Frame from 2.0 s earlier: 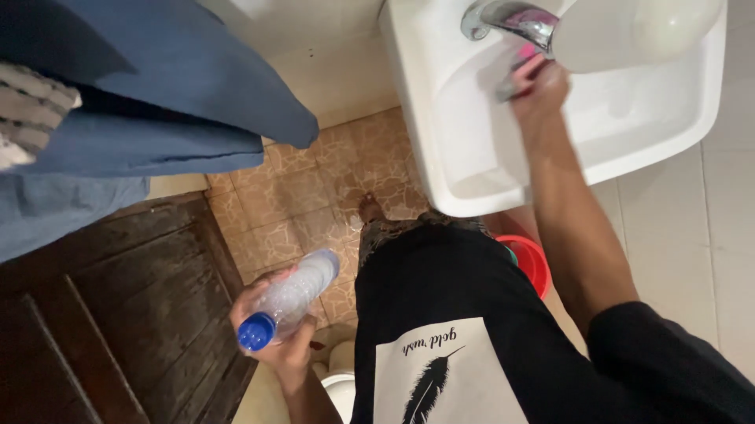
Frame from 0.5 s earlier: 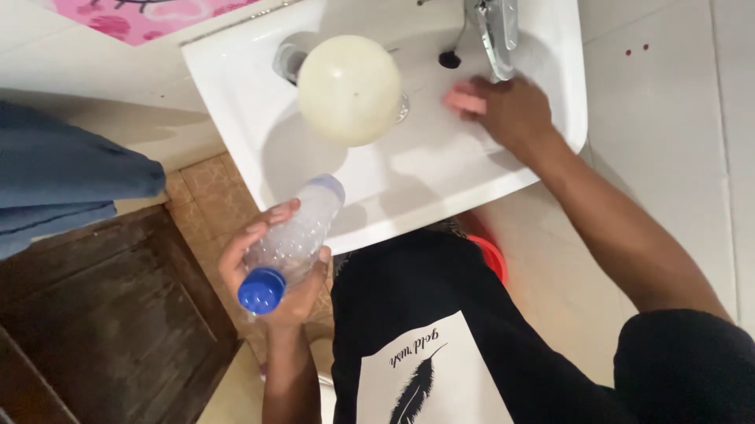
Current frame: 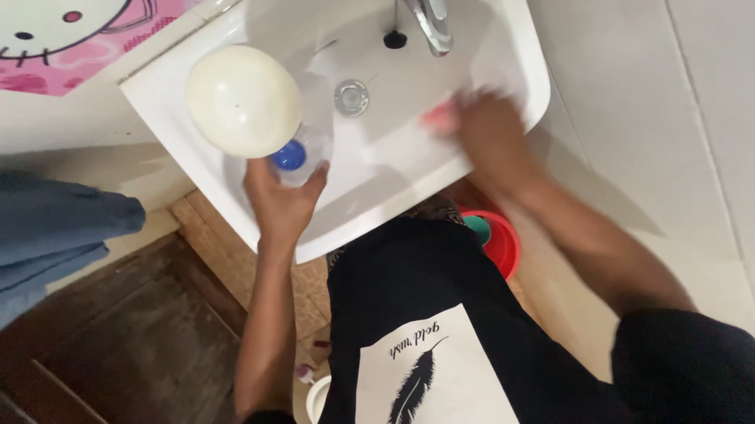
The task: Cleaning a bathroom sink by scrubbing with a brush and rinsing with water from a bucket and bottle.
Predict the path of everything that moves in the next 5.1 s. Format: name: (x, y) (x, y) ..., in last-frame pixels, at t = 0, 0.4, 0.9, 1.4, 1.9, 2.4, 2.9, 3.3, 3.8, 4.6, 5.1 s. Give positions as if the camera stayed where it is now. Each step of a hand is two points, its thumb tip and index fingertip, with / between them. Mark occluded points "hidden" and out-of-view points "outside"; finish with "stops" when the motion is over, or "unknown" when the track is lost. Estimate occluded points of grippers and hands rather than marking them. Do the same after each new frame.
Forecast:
clear plastic bottle with blue cap: (301, 155) (326, 163) (347, 90) stops
pink scrub brush: (441, 118) (346, 228) (297, 262) (508, 106) outside outside outside (334, 186) (222, 217) (147, 134) (272, 179)
left hand: (328, 165)/(283, 122) (343, 173)/(304, 121) (246, 255)/(257, 242) (310, 243)/(307, 221) (459, 180)/(438, 151) (510, 40)/outside (423, 121)/(404, 75) (267, 213)/(237, 192) (271, 243)/(266, 216) (255, 204)/(250, 185) (223, 222)/(192, 184)
right hand: (449, 132)/(462, 101) (364, 242)/(359, 204) (313, 275)/(303, 242) (502, 113)/(531, 90) outside outside outside (338, 205)/(334, 156) (221, 214)/(206, 180) (186, 157)/(137, 119) (277, 192)/(272, 174)

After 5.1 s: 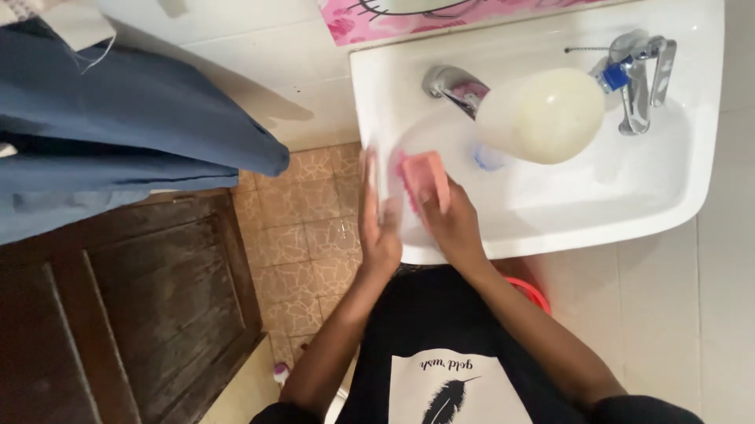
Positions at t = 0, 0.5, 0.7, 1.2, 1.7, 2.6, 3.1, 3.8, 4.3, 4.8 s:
pink scrub brush: (422, 181) (442, 148) (451, 134) (412, 167) (462, 137) (496, 194) (513, 220) stops
green water dipper: (509, 306) (509, 306) (509, 306) (509, 306) (509, 306) (509, 306) (509, 306) (509, 306) (486, 310) (473, 314)
cream soap dispenser on chrome mount: (545, 114) (487, 112) (427, 135) (394, 115) (382, 129) (389, 138) stops
left hand: (394, 200)/(371, 157) (495, 163)/(500, 57) (433, 180)/(442, 96) (411, 160)/(401, 69) (398, 173)/(390, 101) (453, 256)/(439, 235) (451, 268)/(456, 239) unknown
right hand: (420, 194)/(418, 177) (441, 166)/(454, 132) (443, 151)/(460, 111) (415, 182)/(426, 143) (454, 151)/(481, 132) (500, 204)/(499, 183) (469, 311)/(488, 300) (443, 304)/(440, 303) (456, 306)/(449, 305) (444, 328)/(441, 329)

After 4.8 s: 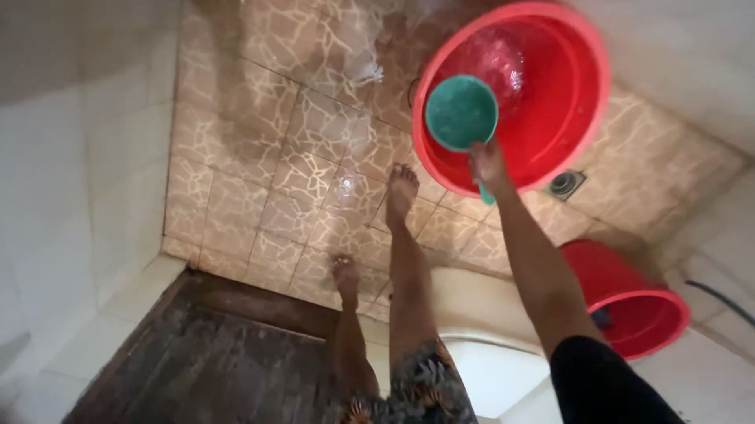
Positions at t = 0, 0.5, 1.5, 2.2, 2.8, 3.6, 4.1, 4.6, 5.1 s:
right hand: (478, 140)/(476, 145) (542, 396)/(546, 379) unknown

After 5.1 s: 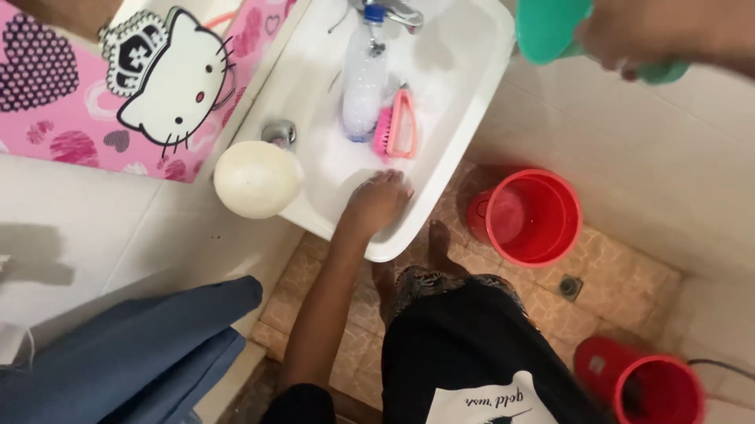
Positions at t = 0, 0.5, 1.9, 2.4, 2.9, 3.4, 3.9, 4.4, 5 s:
clear plastic bottle with blue cap: (366, 77) (366, 77) (366, 77) (366, 77) (366, 77) (366, 77) (366, 77) (402, 45) (426, 103)
green water dipper: (554, 26) (497, 142) (524, 244) (550, 250) outside outside outside outside (564, 37)
left hand: (409, 190)/(396, 173) (420, 159)/(399, 146) unknown
right hand: (591, 31)/(598, 44) (525, 183)/(501, 123) (528, 271)/(525, 274) (554, 283)/(551, 287) (603, 52)/(577, 65) outside outside (520, 18)/outside (609, 123)/(646, 107)

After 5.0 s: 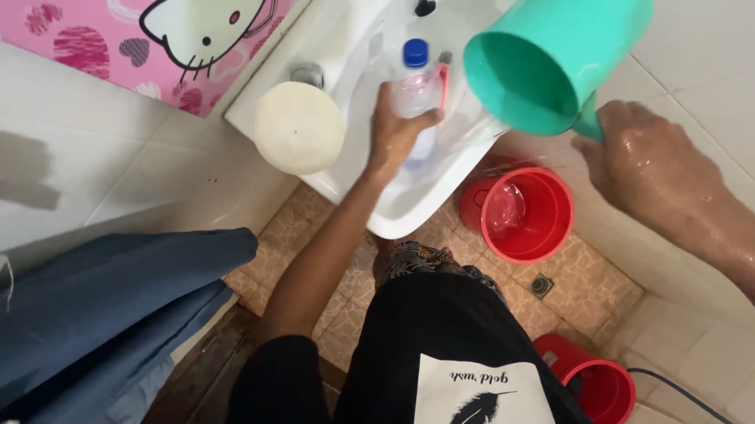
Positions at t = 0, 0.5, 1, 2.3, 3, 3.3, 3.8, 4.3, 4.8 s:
clear plastic bottle with blue cap: (415, 104) (363, 121) (412, 181) (403, 227) (410, 245) (435, 234) (510, 107) (476, 200) (406, 297)
pink scrub brush: (442, 88) (442, 88) (442, 88) (410, 100) (385, 165) (448, 123) (441, 100) (458, 106) (396, 107)
green water dipper: (549, 65) (597, 57) (562, 207) (536, 208) hidden hidden hidden hidden hidden
left hand: (441, 114)/(411, 80) (395, 126)/(346, 100) (430, 176)/(392, 155) (424, 211)/(393, 208) (428, 224)/(390, 222) (432, 208)/(419, 202) (499, 79)/(494, 85) (478, 171)/(464, 171) (431, 276)/(395, 281)
right hand: (576, 150)/(609, 139) (627, 112)/(650, 108) (569, 229)/(562, 230) (422, 112)/(398, 94) (397, 170)/(378, 162) (452, 143)/(439, 136) (462, 103)/(459, 83) (462, 117)/(450, 92) (402, 117)/(395, 117)

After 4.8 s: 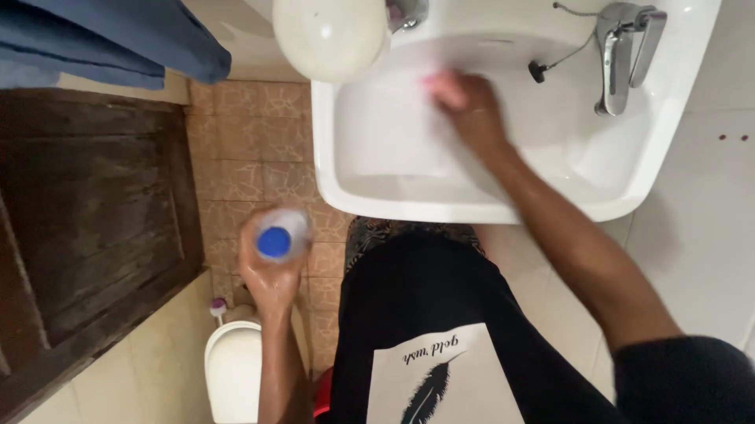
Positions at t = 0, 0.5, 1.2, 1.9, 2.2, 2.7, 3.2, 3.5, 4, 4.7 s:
clear plastic bottle with blue cap: (282, 233) (286, 178) (299, 186) (307, 179) (308, 173) (312, 175) (308, 171) (308, 168) stops
pink scrub brush: (444, 90) (410, 104) (379, 204) (475, 123) (444, 98) (524, 118) (510, 126) (394, 107) (451, 109) (385, 115)
left hand: (320, 239)/(288, 212) (318, 164)/(266, 159) (324, 172)/(283, 167) (335, 166)/(295, 163) (337, 160)/(294, 155) (328, 160)/(283, 156) (339, 158)/(293, 153) (339, 158)/(294, 155) (341, 155)/(296, 150) (341, 153)/(294, 148)
right hand: (439, 102)/(434, 96) (410, 114)/(411, 109) (375, 203)/(367, 185) (461, 134)/(463, 115) (432, 112)/(434, 106) (501, 128)/(506, 109) (472, 140)/(472, 126) (391, 133)/(391, 115) (432, 127)/(438, 105) (386, 134)/(381, 111)

